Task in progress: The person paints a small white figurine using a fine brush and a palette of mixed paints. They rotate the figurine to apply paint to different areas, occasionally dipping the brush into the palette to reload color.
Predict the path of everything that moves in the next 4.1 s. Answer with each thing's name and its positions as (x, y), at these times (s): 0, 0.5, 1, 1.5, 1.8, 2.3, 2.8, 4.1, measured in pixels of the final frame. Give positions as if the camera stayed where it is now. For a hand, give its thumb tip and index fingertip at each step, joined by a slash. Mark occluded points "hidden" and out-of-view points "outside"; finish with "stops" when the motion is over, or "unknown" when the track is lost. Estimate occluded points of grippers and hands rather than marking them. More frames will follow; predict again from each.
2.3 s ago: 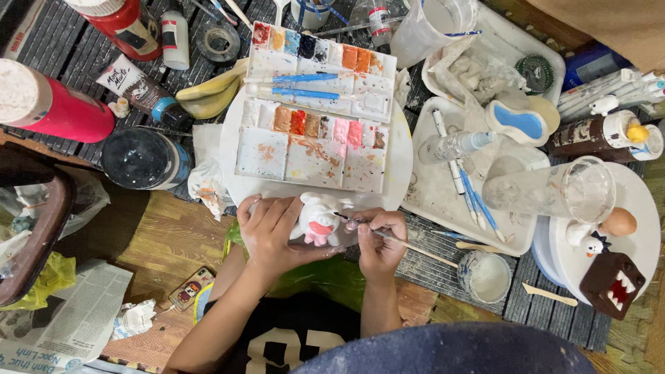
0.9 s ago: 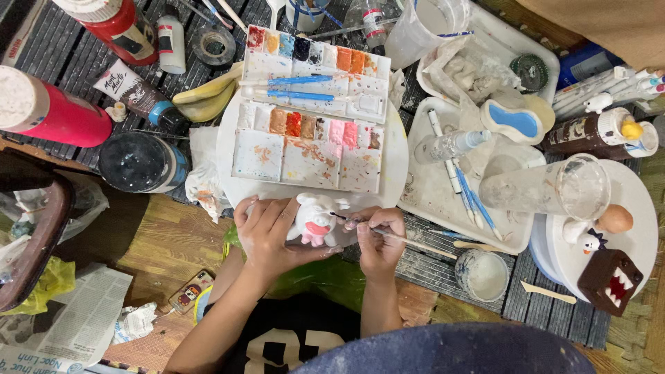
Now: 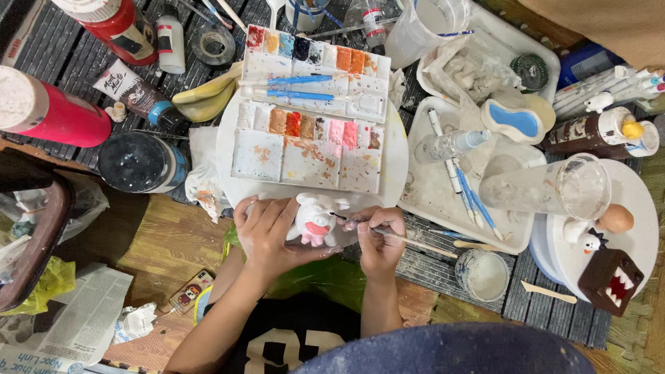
fine wooden-handled paintbrush: (393, 236) (394, 235) (394, 235) (409, 232) (419, 189) (341, 40) (338, 28) (402, 266)
white figurine with pink details: (316, 219) (316, 219) (316, 219) (314, 219) (316, 218) (319, 219) (322, 221) (330, 224)
white folding paint palette: (312, 109) (312, 109) (312, 109) (312, 109) (312, 109) (312, 109) (312, 109) (302, 120)
left hand: (333, 246)/(295, 201) (330, 246)/(295, 200) (333, 246)/(296, 200) (331, 245)/(295, 200) (330, 246)/(296, 200) (334, 246)/(298, 201) (336, 250)/(301, 202) (340, 244)/(312, 204)
right hand: (362, 223)/(372, 222) (364, 223)/(375, 221) (363, 222)/(372, 221) (384, 218)/(388, 220) (408, 182)/(416, 183) (309, 51)/(321, 48) (309, 47)/(317, 44) (367, 241)/(366, 234)

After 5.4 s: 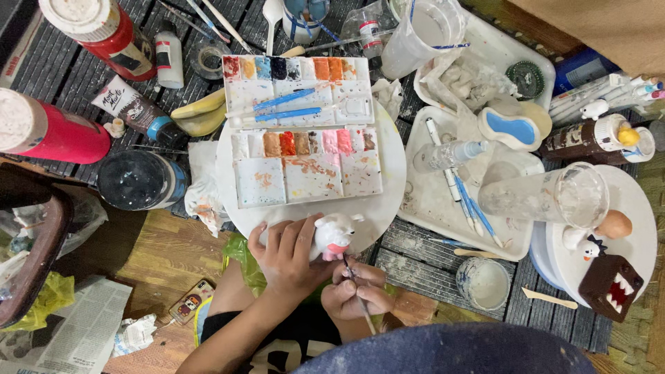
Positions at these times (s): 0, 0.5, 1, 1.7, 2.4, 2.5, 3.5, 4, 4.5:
fine wooden-handled paintbrush: (359, 296) (404, 294) (399, 289) (390, 293) (389, 288) (388, 288) (395, 287) stops
white figurine with pink details: (334, 236) (342, 236) (352, 229) (365, 225) stops
round white turntable: (311, 179) (309, 176) (312, 171) (310, 166) stops
white folding paint palette: (301, 130) (291, 133) (287, 133) (273, 139) stops
left hand: (345, 249)/(315, 217) (350, 255)/(319, 217) (338, 260)/(334, 214) (354, 247)/(346, 216) stops
right hand: (361, 278)/(370, 279) (396, 272)/(402, 276) (375, 269)/(389, 274) (380, 269)/(390, 276) (375, 265)/(388, 272) (374, 264)/(388, 272) (380, 263)/(392, 269) stops

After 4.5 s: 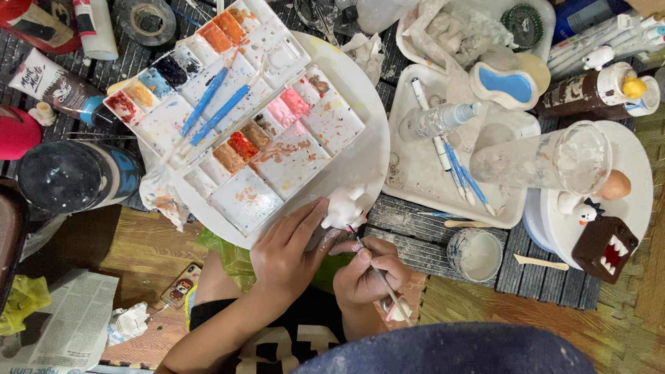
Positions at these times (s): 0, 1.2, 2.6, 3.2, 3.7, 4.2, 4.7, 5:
fine wooden-handled paintbrush: (379, 274) (412, 283) (404, 263) (399, 256) (398, 250) stops
white figurine with pink details: (344, 209) (346, 209) (334, 189) stops
left hand: (332, 234)/(321, 201) (333, 233)/(323, 198) (350, 220)/(320, 170) (347, 215)/(317, 168) stops
right hand: (365, 248)/(378, 255) (383, 248)/(392, 250) (364, 234)/(376, 237) (360, 224)/(372, 228) stops

